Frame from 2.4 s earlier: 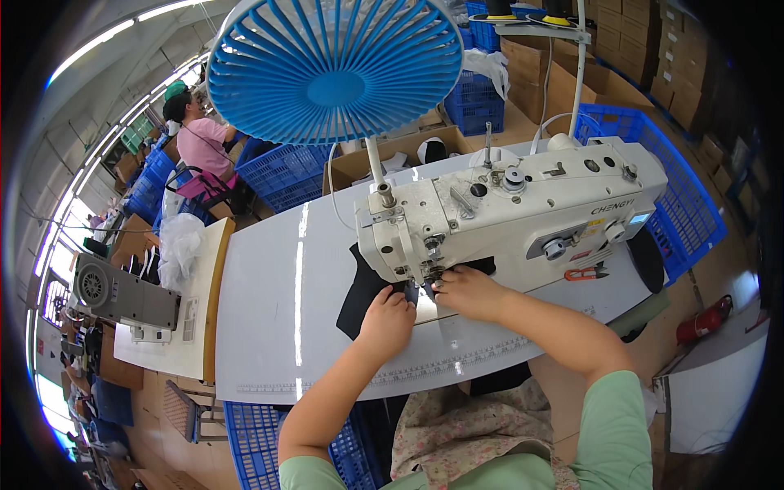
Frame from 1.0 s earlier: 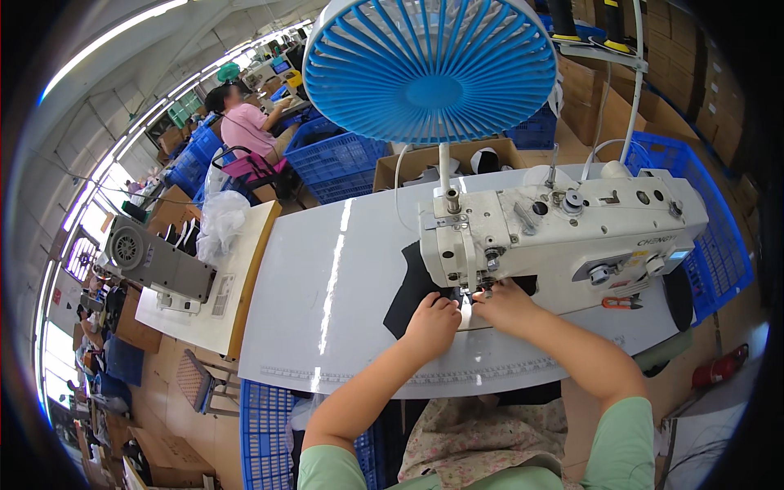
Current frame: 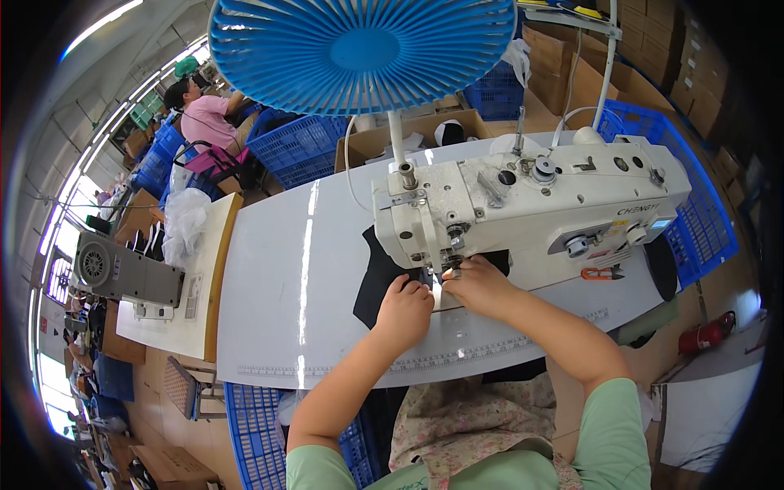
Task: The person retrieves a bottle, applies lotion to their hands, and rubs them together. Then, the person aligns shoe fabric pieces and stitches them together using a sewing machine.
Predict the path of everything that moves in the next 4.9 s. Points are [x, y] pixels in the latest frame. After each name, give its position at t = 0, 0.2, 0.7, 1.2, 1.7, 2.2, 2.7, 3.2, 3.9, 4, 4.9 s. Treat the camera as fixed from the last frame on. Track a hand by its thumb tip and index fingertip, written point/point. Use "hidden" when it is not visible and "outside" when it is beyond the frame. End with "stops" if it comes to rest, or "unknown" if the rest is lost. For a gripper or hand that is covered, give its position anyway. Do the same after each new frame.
black shoe fabric piece: [386, 272] [388, 272] [391, 273] [391, 272] [385, 267] [387, 274] [394, 275] stops
left hand: [423, 307]/[427, 298] [424, 307]/[428, 296] [428, 308]/[431, 298] [431, 305]/[431, 295] [430, 297]/[429, 289] [408, 312]/[410, 288] [419, 314]/[416, 312] [413, 310]/[423, 301] [418, 312]/[427, 305] [419, 313]/[428, 305] [422, 306]/[430, 293]
right hand: [455, 293]/[452, 291] [456, 293]/[448, 289] [452, 296]/[448, 292] [452, 295]/[441, 289] [449, 288]/[438, 280] [473, 285]/[466, 271] [457, 303]/[457, 297] [454, 299]/[450, 296] [450, 302]/[442, 297] [449, 302]/[443, 297] [446, 296]/[446, 290]

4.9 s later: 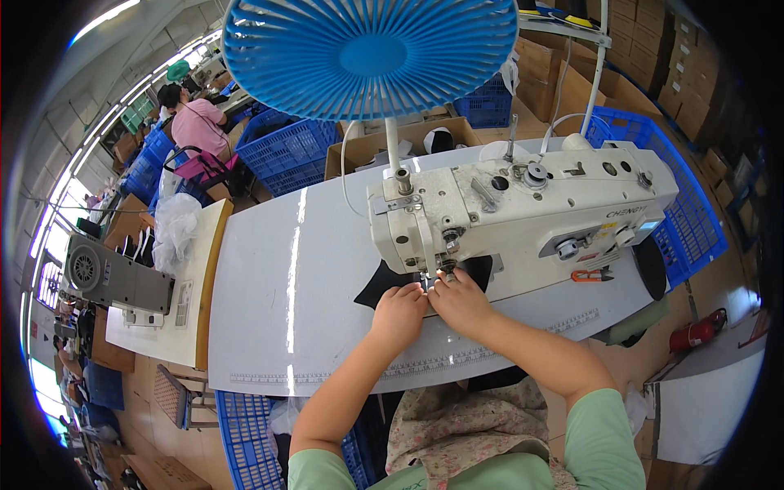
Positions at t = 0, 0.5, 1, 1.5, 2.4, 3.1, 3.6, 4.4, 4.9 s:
orange thread snips: [592, 276] [592, 276] [592, 276] [592, 276] [592, 276] [592, 276] [592, 276] [588, 276] [556, 297]
left hand: [415, 311]/[422, 299] [417, 306]/[423, 293] [418, 308]/[422, 294] [418, 315]/[424, 298] [420, 306]/[426, 294] [420, 313]/[422, 309] [421, 306]/[422, 302] [444, 292]/[433, 294] [441, 291]/[436, 292]
right hand: [438, 301]/[437, 295] [437, 295]/[436, 287] [449, 301]/[448, 297] [444, 310]/[444, 304] [447, 303]/[447, 295] [445, 309]/[447, 302] [441, 304]/[441, 294] [588, 294]/[585, 273] [555, 307]/[551, 296]

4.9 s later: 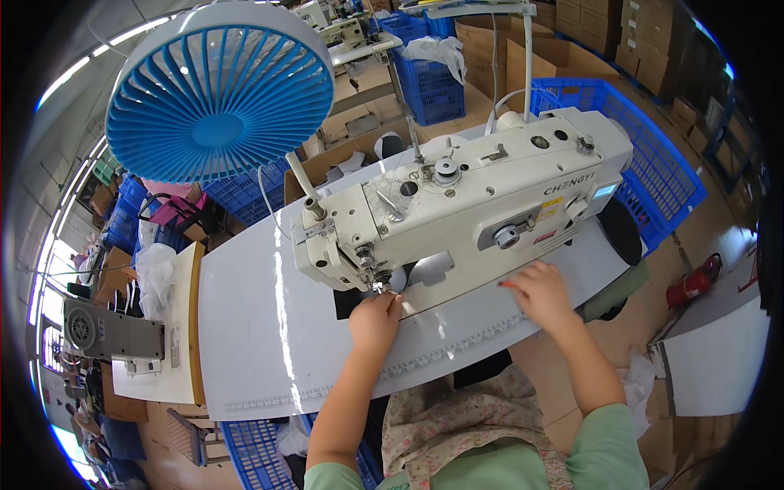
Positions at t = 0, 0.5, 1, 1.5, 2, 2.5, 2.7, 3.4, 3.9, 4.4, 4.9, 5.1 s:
orange thread snips: [514, 284] [471, 296] [460, 288] [418, 294] [411, 294] [484, 295] [523, 278] [544, 263] stops
left hand: [398, 298]/[394, 299] [397, 299]/[392, 299] [397, 299]/[393, 300] [395, 298]/[392, 300] [396, 300]/[394, 301] [420, 392]/[415, 390] [397, 425]/[396, 419] [385, 371]/[388, 354] [376, 319]/[377, 309] [374, 312]/[377, 307] [376, 306]/[379, 299] [378, 305]/[382, 295]
right hand: [519, 294]/[513, 283] [478, 314]/[472, 306] [457, 300]/[458, 288] [426, 306]/[423, 288] [417, 304]/[417, 290] [485, 306]/[482, 286] [522, 289]/[520, 269] [433, 309]/[421, 301] [415, 296]/[416, 292] [416, 301]/[417, 298] [409, 302]/[409, 300] [407, 303]/[405, 297]

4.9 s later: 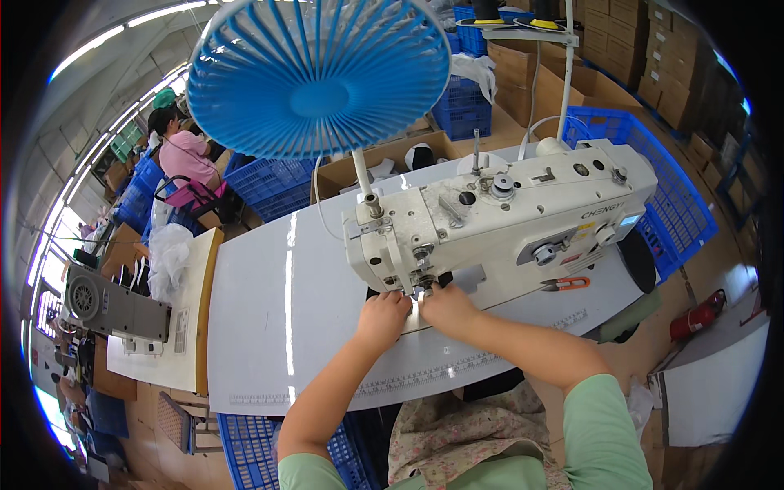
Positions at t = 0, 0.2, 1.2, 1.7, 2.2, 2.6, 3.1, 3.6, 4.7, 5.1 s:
black shoe fabric piece: [380, 292] [378, 294] [374, 294] [373, 296] [380, 297] [382, 296] [382, 293] [382, 293] [395, 292] [401, 293]
left hand: [402, 312]/[405, 305] [404, 311]/[409, 301] [404, 311]/[411, 301] [400, 318]/[412, 300] [404, 313]/[406, 305] [405, 316]/[406, 308] [405, 310]/[406, 307] [403, 313]/[406, 306] [393, 310]/[401, 301] [389, 301]/[395, 291]
right hand: [435, 311]/[435, 309] [434, 312]/[431, 305] [431, 286]/[431, 278] [437, 290]/[441, 287] [439, 297]/[440, 295] [441, 300]/[443, 299] [436, 303]/[439, 301] [429, 311]/[429, 308] [420, 317]/[419, 310] [419, 315]/[418, 311]

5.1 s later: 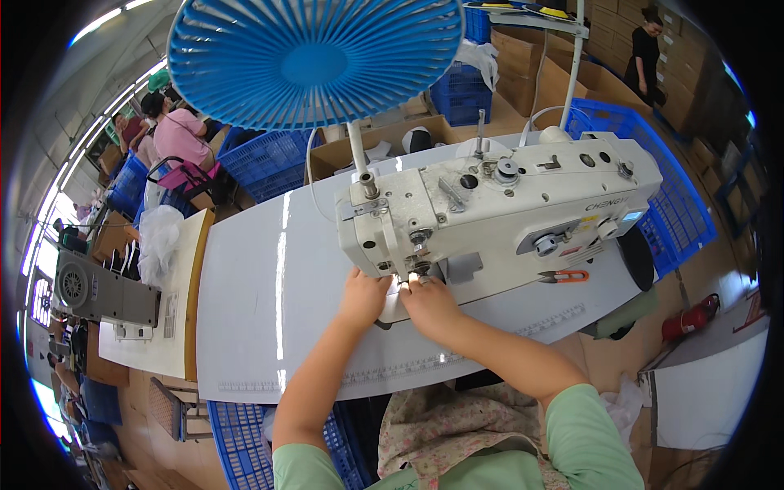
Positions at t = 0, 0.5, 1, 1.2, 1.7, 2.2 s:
black shoe fabric piece: [394, 278] [383, 281] [378, 281] [378, 281] [382, 282] [384, 282]
left hand: [382, 287]/[389, 276] [372, 293]/[381, 282] [382, 301]/[389, 286] [383, 302]/[389, 288] [396, 308]/[395, 302] [399, 307]/[398, 304]
right hand: [412, 302]/[411, 298] [425, 282]/[426, 282] [432, 278]/[433, 277] [431, 278]/[433, 275] [425, 299]/[427, 297] [423, 304]/[425, 300]

